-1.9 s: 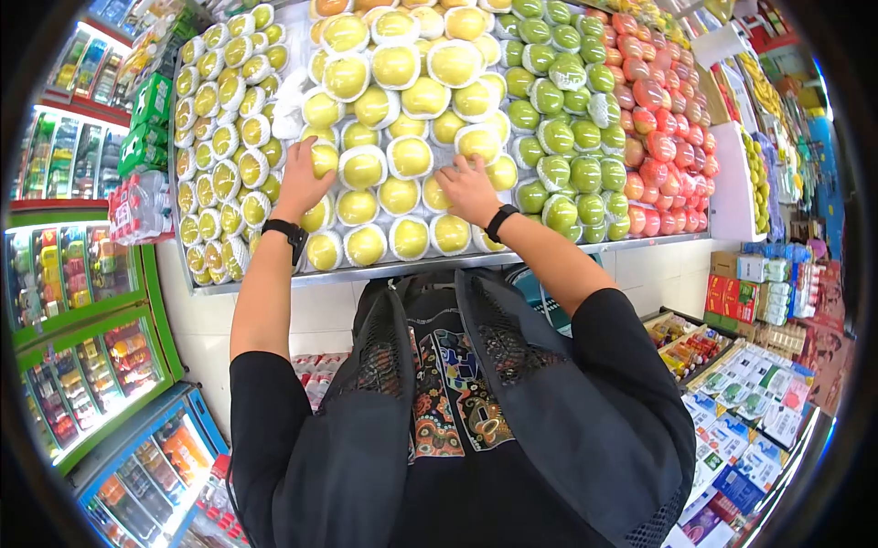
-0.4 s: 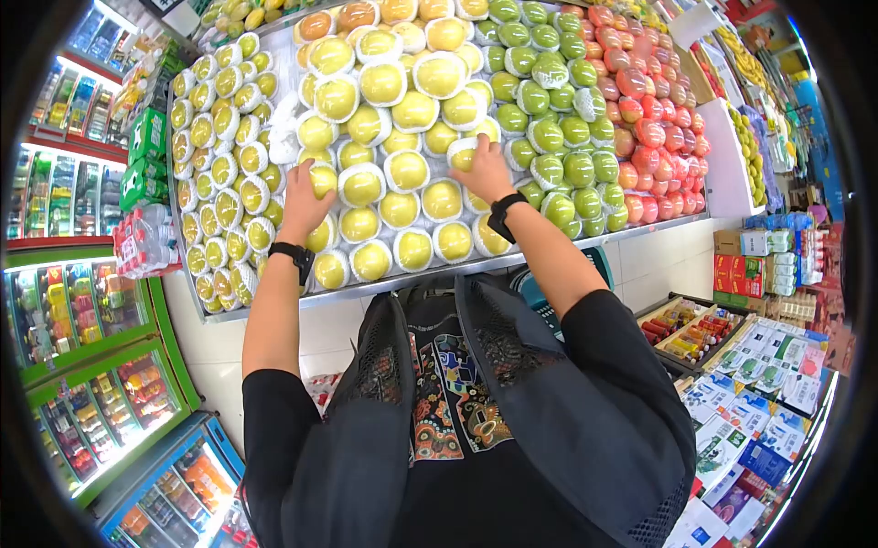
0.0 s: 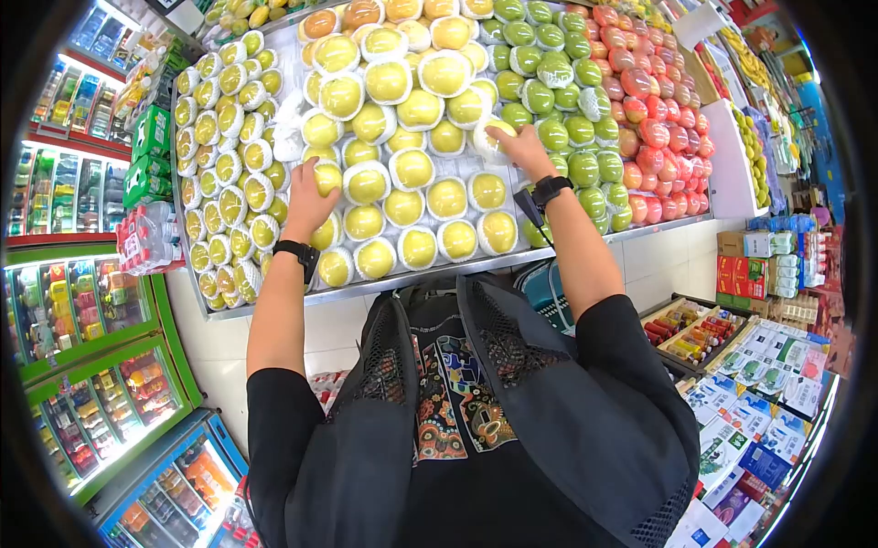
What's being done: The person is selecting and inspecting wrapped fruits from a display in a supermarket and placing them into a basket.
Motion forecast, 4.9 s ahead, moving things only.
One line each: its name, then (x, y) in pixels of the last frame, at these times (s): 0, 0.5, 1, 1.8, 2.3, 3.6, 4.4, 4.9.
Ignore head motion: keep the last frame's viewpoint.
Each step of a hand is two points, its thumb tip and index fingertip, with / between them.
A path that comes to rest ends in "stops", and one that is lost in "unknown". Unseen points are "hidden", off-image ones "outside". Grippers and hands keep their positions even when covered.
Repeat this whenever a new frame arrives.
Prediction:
yellow apple in white foam net: (325, 178) (329, 177) (331, 174) (330, 179) (330, 177) (335, 188) (341, 189) (346, 189)
yellow apple in white foam net: (365, 184) (365, 184) (365, 184) (365, 184) (365, 184) (382, 170) (391, 169) (391, 168)
yellow apple in white foam net: (412, 169) (412, 169) (412, 169) (415, 170) (434, 160) stops
yellow apple in white foam net: (494, 137) (473, 156) (508, 167) (484, 158) stops
left hand: (336, 185)/(316, 153) (339, 185)/(319, 152) (341, 183)/(322, 151) (340, 186)/(318, 154) (343, 184)/(320, 152) (339, 187)/(324, 170) (352, 219)/(325, 174) (354, 204)/(345, 166)
right hand: (486, 128)/(515, 131) (460, 152)/(499, 140) (494, 161)/(529, 151) (420, 186)/(402, 153) (411, 173)/(405, 153) (393, 185)/(387, 147) (402, 184)/(399, 144) (399, 185)/(401, 145)

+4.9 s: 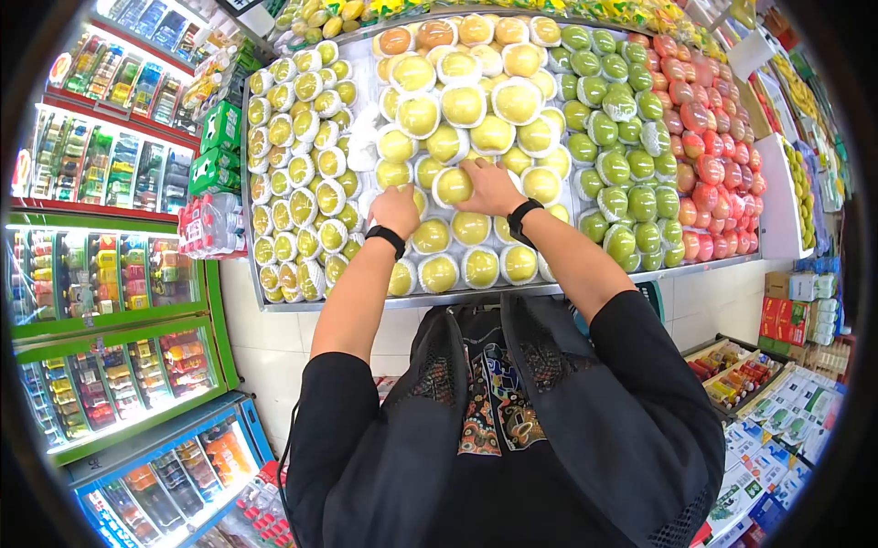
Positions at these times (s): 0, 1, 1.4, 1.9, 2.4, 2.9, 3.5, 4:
yellow apple in white foam net: hidden hidden (454, 268) (533, 247) (526, 243) (540, 249) (552, 248) (543, 247)
left hand: (415, 218)/(409, 181) (396, 226)/(370, 197) (433, 232)/(457, 238) (543, 250)/(521, 226) (539, 242)/(509, 234) (488, 287)/(477, 274) (411, 312)/(407, 306) (409, 249)/(389, 218)
right hand: (460, 204)/(464, 164) (496, 196)/(499, 164) (548, 241)/(547, 223) (600, 256)/(599, 240) (596, 260)/(596, 243) (555, 181)/(559, 157) (546, 263)/(543, 223) (543, 263)/(546, 220)

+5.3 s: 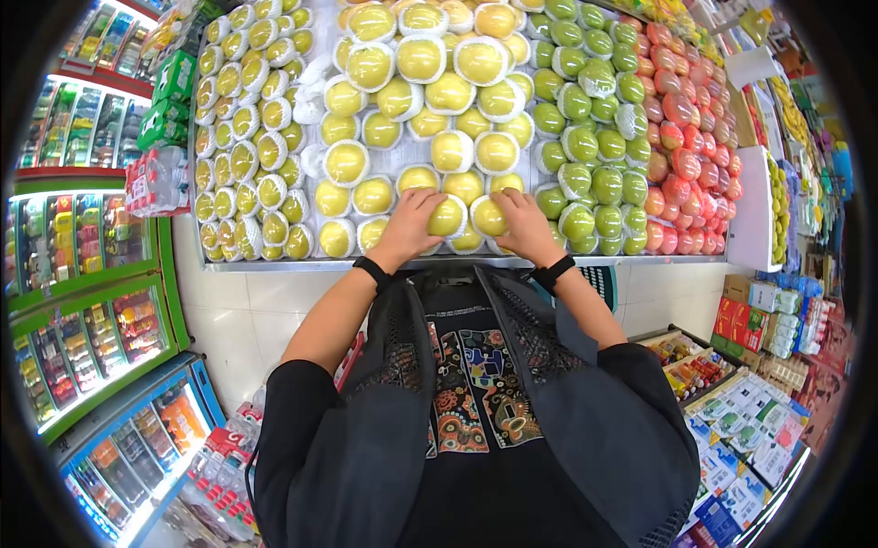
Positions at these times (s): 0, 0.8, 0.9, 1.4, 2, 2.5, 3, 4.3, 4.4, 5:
yellow apple in white foam net: (346, 162) (373, 159) (380, 161) (414, 211) (416, 218) (363, 154) stops
yellow apple in white foam net: (444, 215) (466, 216) (470, 215) (462, 206) (459, 213) (421, 159) (416, 149) stops
yellow apple in white foam net: (451, 151) (451, 151) (451, 151) (451, 151) (451, 151) (451, 151) (451, 151) (471, 148) (465, 148) (461, 148)
yellow apple in white foam net: (490, 215) (513, 211) stops
left hand: (438, 237)/(445, 192) (369, 176)/(385, 137) (375, 183)/(389, 142) (416, 239)/(425, 195) (414, 241)/(418, 189) (364, 173)/(364, 127) (373, 177)/(372, 133) (351, 216)/(362, 170) (350, 218)/(359, 171) (353, 218)/(352, 173)
right hand: (500, 230)/(495, 190) (487, 242)/(488, 194) (483, 241)/(486, 194) (468, 233)/(478, 187) (469, 233)/(464, 188) (432, 176)/(426, 134) (426, 167)/(421, 129) (477, 165)/(470, 125) (470, 165)/(466, 125) (477, 166)/(475, 129)

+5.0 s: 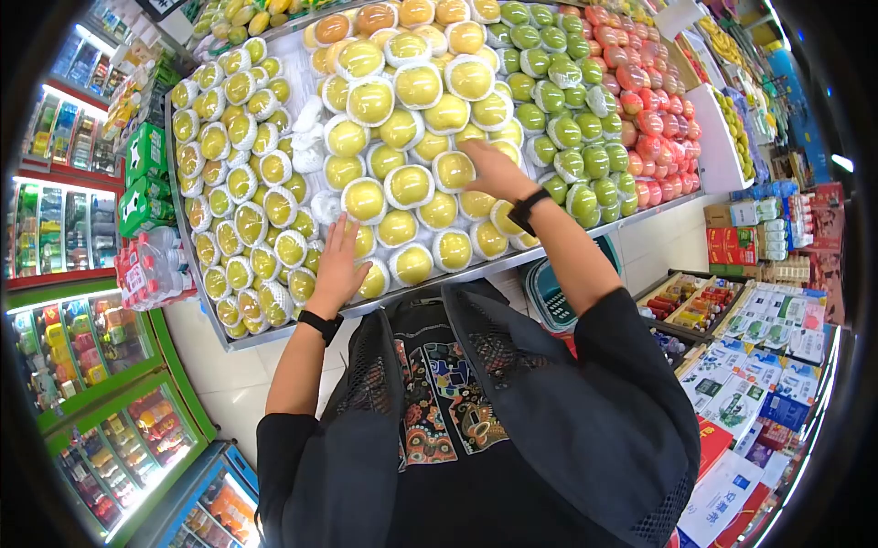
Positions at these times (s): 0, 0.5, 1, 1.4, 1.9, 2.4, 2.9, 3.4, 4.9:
yellow apple in white foam net: (508, 216) (513, 215) (491, 147) (480, 149) (484, 149) (484, 149) (484, 149) (475, 145) (486, 149)
yellow apple in white foam net: (469, 77) (469, 77) (469, 77) (469, 77) (469, 77) (525, 39) (475, 198) (448, 152) (437, 158)
right hand: (473, 183)/(464, 149) (519, 233)/(517, 193) (477, 148)/(517, 142) (463, 147)/(506, 144) (478, 106)/(510, 86) (499, 40)/(517, 25) (449, 212)/(455, 168) (471, 157)/(485, 122) (512, 194)/(527, 163)

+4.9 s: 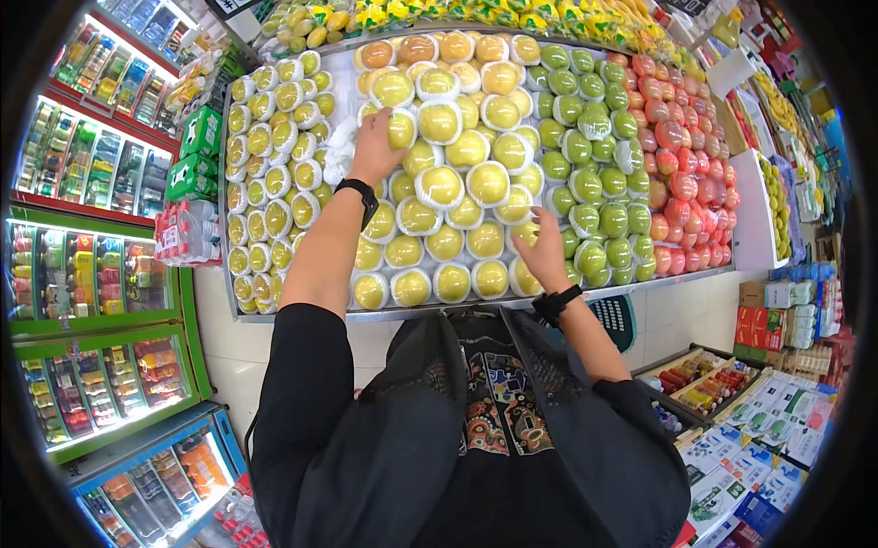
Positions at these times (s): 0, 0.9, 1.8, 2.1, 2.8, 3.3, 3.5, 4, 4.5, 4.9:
yellow apple in white foam net: (398, 129) (391, 187) (392, 193) (390, 190) (388, 197) (389, 187) stops
yellow apple in white foam net: (439, 122) (439, 122) (442, 122) (479, 114) (495, 127) (496, 119) stops
yellow apple in white foam net: (391, 88) (391, 88) (391, 88) (391, 88) (391, 88) (404, 100) (401, 81) (392, 122) (400, 125) (400, 127)
left hand: (406, 148)/(390, 106) (402, 202)/(377, 168) (407, 218)/(369, 176) (409, 204)/(371, 170) (402, 202)/(364, 172) (409, 111)/(393, 72) (405, 94)/(391, 60) (415, 126)/(372, 113) (421, 125)/(374, 107) (458, 96)/(423, 66)
right hand: (514, 234)/(533, 206) (530, 232)/(547, 207) (427, 139)/(455, 100) (465, 124)/(500, 94) (483, 140)/(513, 109) (578, 281)/(593, 267) (571, 296)/(585, 283) (549, 260)/(563, 243) (546, 264)/(557, 248) (556, 267)/(567, 251)

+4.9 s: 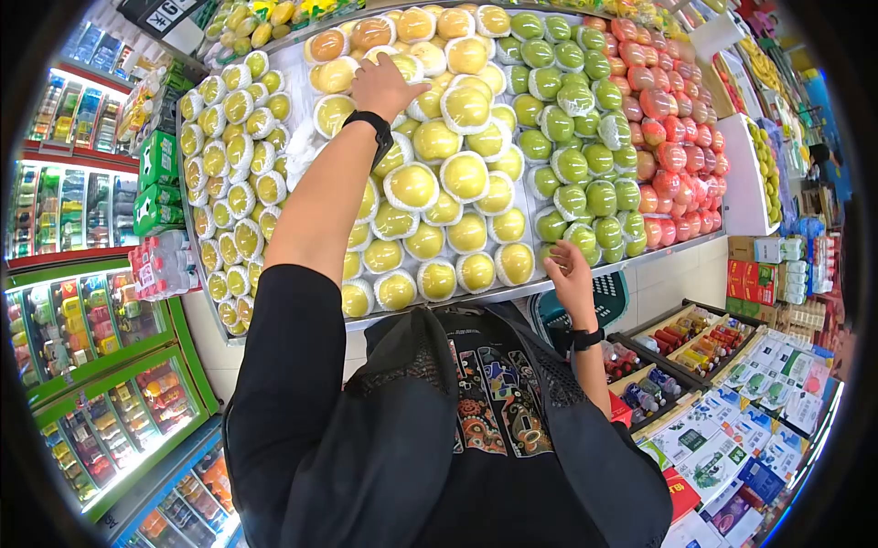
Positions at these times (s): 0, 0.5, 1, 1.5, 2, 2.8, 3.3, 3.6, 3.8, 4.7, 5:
yellow apple in white foam net: (403, 68) (410, 104) (409, 112) stops
wrapped green apple: (580, 241) (580, 241) (580, 241) (580, 241) (580, 241) (580, 241) (580, 241) (580, 241) (573, 238) (631, 251) (616, 249)
left hand: (424, 85)/(381, 56) (398, 118)/(418, 72) (396, 131)/(418, 87) (456, 231)/(471, 190) (448, 220)/(464, 180) (486, 310)/(482, 271) (481, 307)/(474, 270) (482, 314)/(475, 276) (481, 310)/(470, 275) (592, 277)/(585, 260) (609, 243)/(590, 232)
right hand: (545, 258)/(556, 239) (542, 274)/(554, 257) (526, 260)/(538, 240) (521, 269)/(532, 251) (502, 308)/(516, 291) (604, 309)/(608, 294) (608, 301)/(613, 284) (596, 289)/(606, 268) (569, 245)/(570, 219) (628, 270)/(618, 220) (621, 265)/(620, 217)

